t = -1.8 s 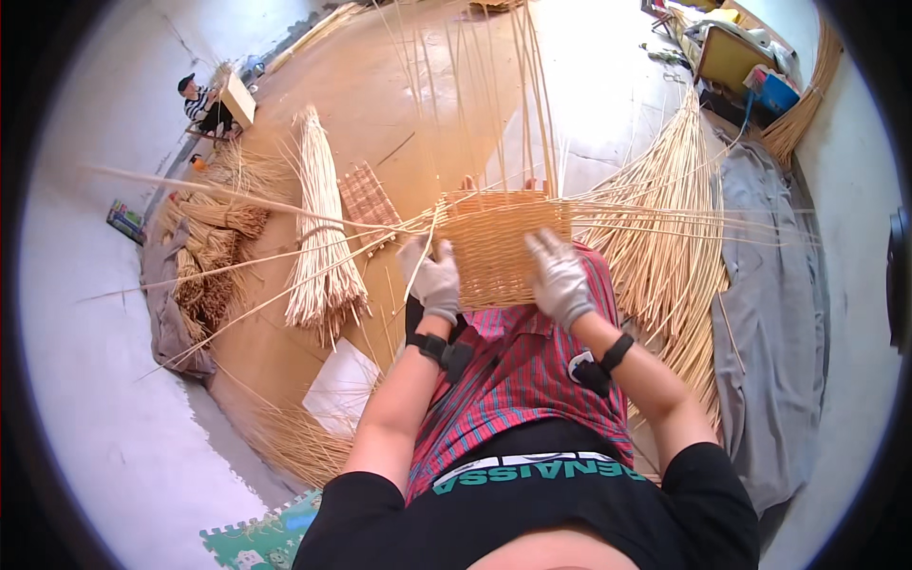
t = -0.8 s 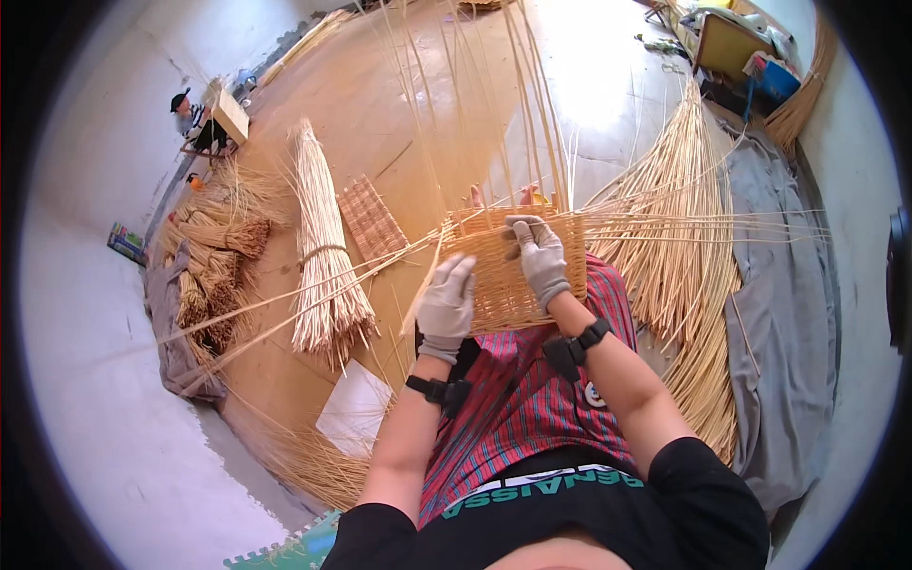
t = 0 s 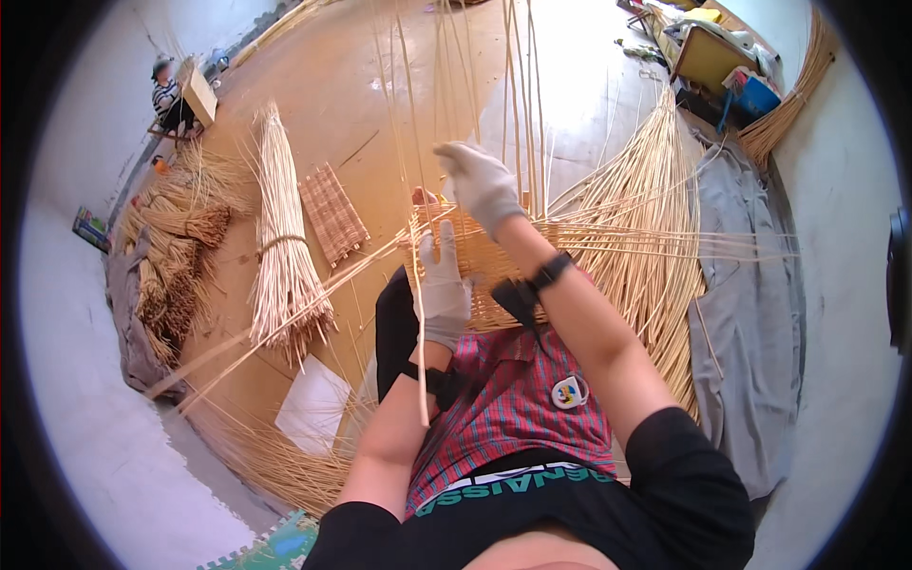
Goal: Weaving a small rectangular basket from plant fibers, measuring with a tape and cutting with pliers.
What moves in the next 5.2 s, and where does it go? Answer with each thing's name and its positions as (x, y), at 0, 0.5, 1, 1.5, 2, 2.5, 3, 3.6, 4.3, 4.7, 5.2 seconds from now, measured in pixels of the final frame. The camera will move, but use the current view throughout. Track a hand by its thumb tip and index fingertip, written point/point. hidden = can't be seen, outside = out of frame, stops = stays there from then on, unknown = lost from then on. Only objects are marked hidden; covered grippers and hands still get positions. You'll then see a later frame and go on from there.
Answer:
small rectangular woven basket: (477, 264) (477, 267) (484, 271) (484, 264) (492, 272) (476, 269) (484, 266) (497, 265) (490, 272) (491, 274) (478, 271)
left hand: (470, 269)/(445, 215) (512, 278)/(506, 223) (480, 283)/(469, 261) (427, 266)/(391, 241) (430, 257)/(422, 252) (475, 288)/(466, 252) (481, 278)/(482, 240) (416, 279)/(404, 259) (413, 274)/(398, 262) (418, 273)/(401, 262) (470, 288)/(450, 246)
right hand: (455, 159)/(446, 131) (528, 186)/(522, 159) (529, 283)/(524, 273) (429, 318)/(422, 304) (440, 205)/(441, 162) (522, 238)/(526, 233) (527, 279)/(530, 248) (406, 190)/(466, 186) (406, 201)/(406, 199) (453, 218)/(443, 201) (505, 238)/(498, 228)

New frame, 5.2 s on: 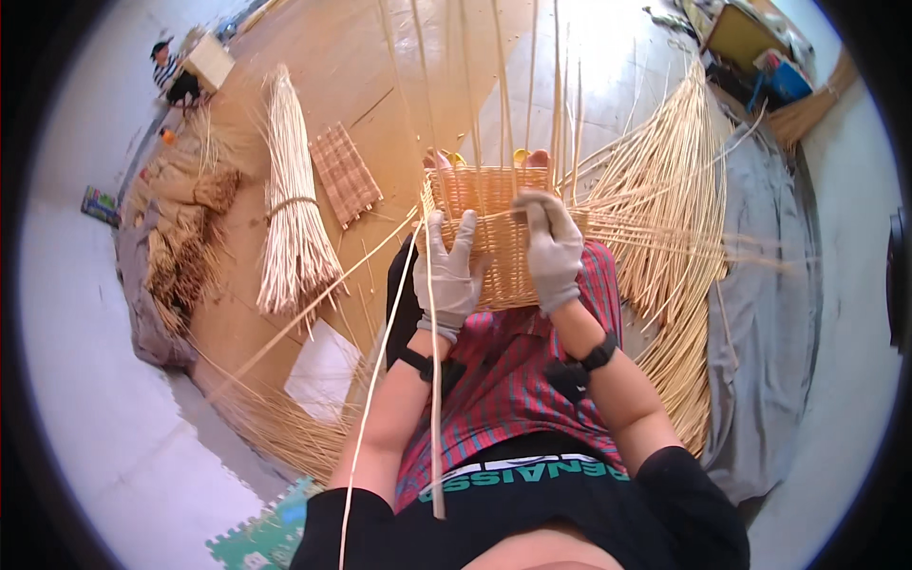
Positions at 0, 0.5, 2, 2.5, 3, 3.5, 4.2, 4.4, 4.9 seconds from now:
left hand: (487, 257)/(467, 211) (522, 248)/(517, 202) (426, 237)/(433, 227) (433, 224)/(426, 225) (497, 246)/(500, 197) (443, 232)/(416, 209) (458, 237)/(428, 226) (467, 222)/(431, 228) (464, 215)/(428, 215)
right hand: (527, 206)/(520, 194) (565, 197)/(576, 161) (477, 288)/(463, 275) (523, 215)/(519, 193) (526, 160)/(526, 122) (420, 310)/(408, 261) (513, 220)/(507, 216) (501, 203)/(505, 182) (529, 258)/(525, 235)

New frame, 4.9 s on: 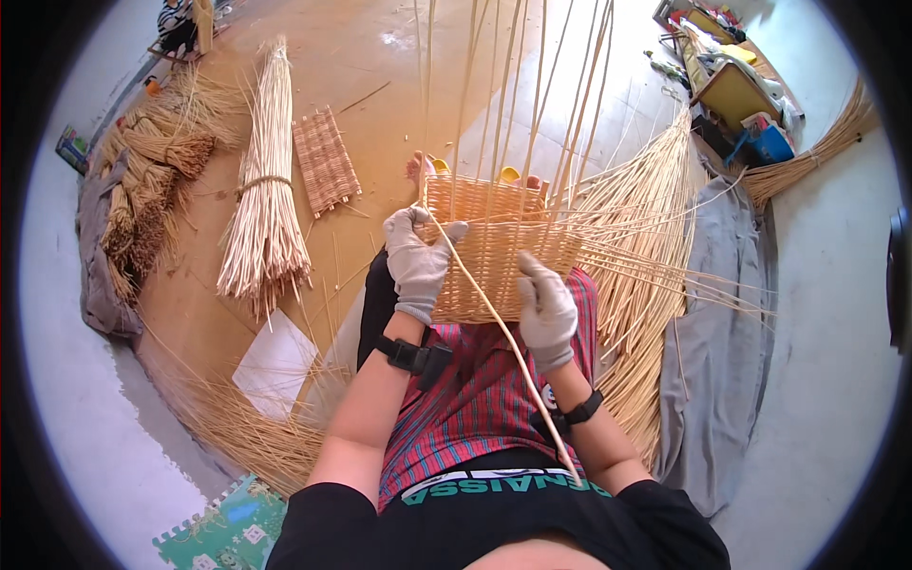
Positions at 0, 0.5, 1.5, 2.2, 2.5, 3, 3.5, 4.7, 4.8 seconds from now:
small rectangular woven basket: (496, 252) (492, 239) (513, 236) (485, 239) (484, 229) (490, 234) (489, 231) (484, 223) (481, 220)
left hand: (463, 226)/(425, 220) (436, 193)/(439, 168) (454, 195)/(449, 173) (469, 199)/(454, 176) (460, 192)/(446, 172) (450, 193)/(446, 168) (437, 180)/(440, 160) (435, 159)/(431, 146) (433, 159)/(426, 147)
right hand: (525, 279)/(525, 256) (442, 201)/(466, 158) (408, 189)/(405, 180) (450, 156)/(449, 168) (491, 181)/(477, 187) (495, 162)/(489, 158) (505, 183)/(509, 158) (537, 195)/(553, 181) (546, 209)/(563, 195)

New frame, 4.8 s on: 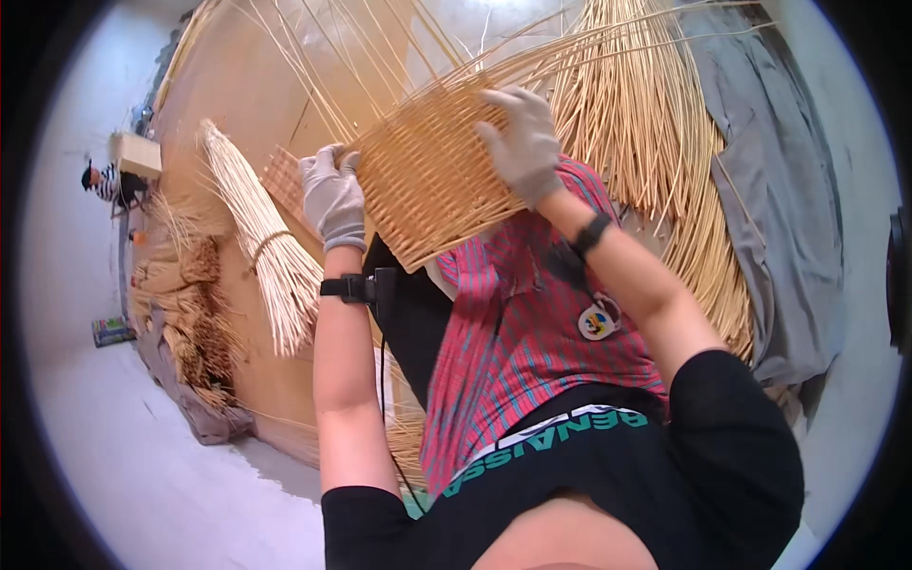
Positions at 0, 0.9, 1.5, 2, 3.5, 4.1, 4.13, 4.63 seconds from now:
small rectangular woven basket: (435, 174) (461, 203) stops
round blue and white tape measure: (598, 321) (596, 333) (537, 335) (516, 293) (548, 300) (497, 320) (498, 319) (504, 316)
red-handled cutting pliers: hidden (664, 298) (650, 283) (643, 277) (651, 252) (613, 237) (615, 238) (638, 247)
left hand: (350, 154)/(338, 148) (421, 232)/(382, 210) (552, 321)/(550, 323) (490, 248)/(509, 254) (529, 259)/(536, 251) (468, 280)/(486, 280) (470, 279)/(488, 280) (481, 276)/(494, 277)
right hand: (484, 127)/(493, 102) (591, 351)/(593, 316) (618, 281)/(612, 258) (647, 293)/(652, 270) (656, 251)/(657, 258) (630, 232)/(626, 239) (628, 232)/(625, 236) (621, 235)/(628, 217)

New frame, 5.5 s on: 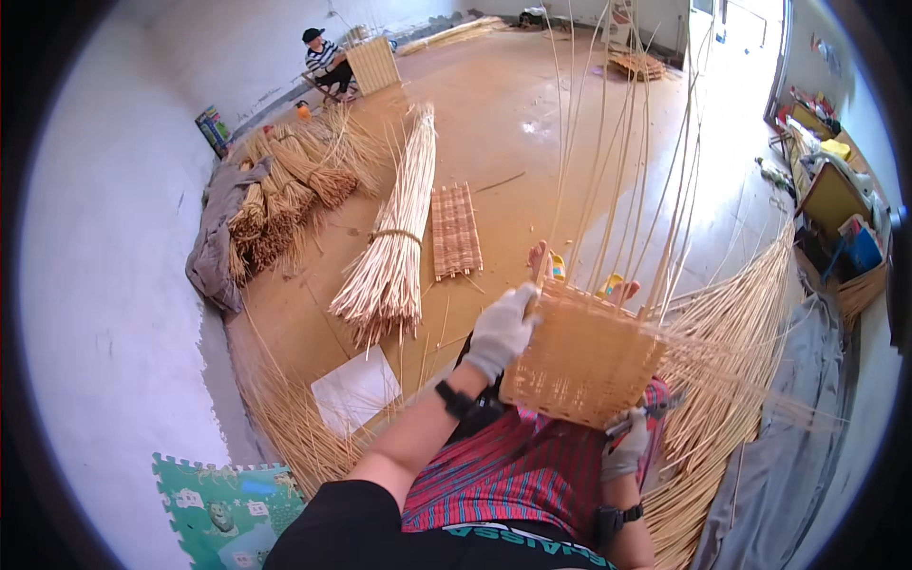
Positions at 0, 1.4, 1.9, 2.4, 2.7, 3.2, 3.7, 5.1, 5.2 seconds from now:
small rectangular woven basket: (581, 356) (589, 346) (576, 344) (571, 341) (572, 340) (574, 341) (567, 342) stops
red-handled cutting pliers: (644, 413) (597, 444) (613, 310) (608, 313) (603, 310) (621, 314) (620, 318) stops
left hand: (539, 317)/(533, 295) (535, 337)/(532, 311) (632, 376)/(645, 343) (636, 368)/(642, 357) (636, 365)/(641, 353) (654, 369)/(659, 354) (657, 361)/(662, 352) (683, 370)/(683, 364) (684, 384)/(685, 382)
right hand: (636, 407)/(634, 405) (579, 453)/(589, 436) (642, 308)/(631, 286) (634, 324)/(625, 287) (630, 308)/(628, 291) (648, 301)/(644, 286) (647, 308)/(648, 303) (639, 300)/(641, 294) (651, 306)/(654, 303)

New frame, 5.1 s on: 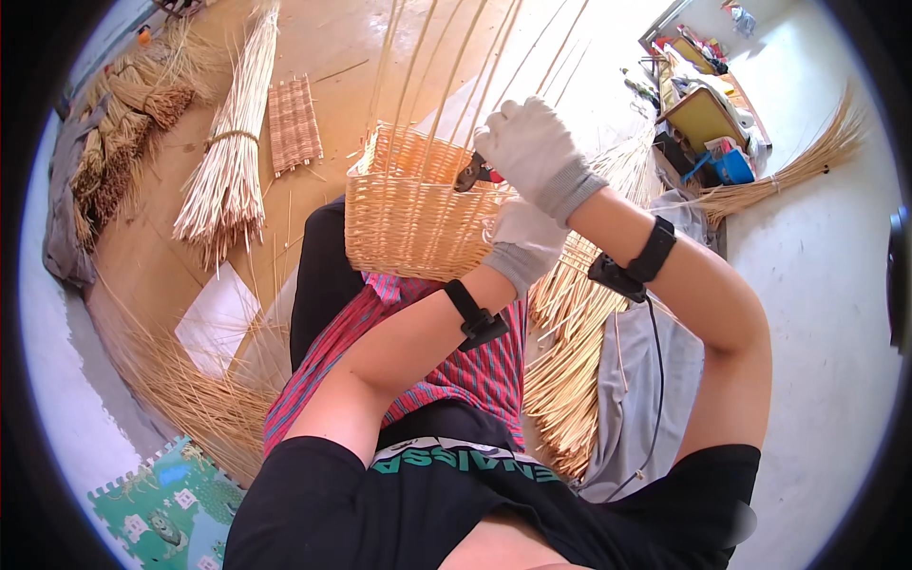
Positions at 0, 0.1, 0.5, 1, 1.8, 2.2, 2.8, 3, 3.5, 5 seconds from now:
round blue and white tape measure: hidden hidden hidden hidden hidden hidden (246, 370) (257, 355) (351, 258) (452, 299)
red-handled cutting pliers: (480, 172) (484, 178) (517, 166) (502, 171) (504, 165) (466, 181) (566, 288) hidden hidden hidden
bunch of trimmed fiber strands: hidden hidden (581, 249) (572, 245) (537, 252) (458, 286) hidden hidden hidden hidden
left hand: (554, 227)/(552, 223) (558, 240)/(557, 239) (556, 223)/(552, 217) (535, 215)/(531, 209) (503, 261)/(503, 252) (425, 301)/(409, 295) (234, 335)/(243, 354) (248, 318)/(242, 319) (367, 220)/(358, 200) (452, 263)/(448, 250)
right hand: (502, 152)/(504, 148) (516, 159)/(519, 156) (553, 147)/(541, 138) (536, 149)/(519, 138) (552, 143)/(529, 128) (495, 156)/(469, 143) (542, 296)/(543, 292) (509, 356)/(516, 362) (498, 245)/(506, 229) (464, 275)/(440, 282)

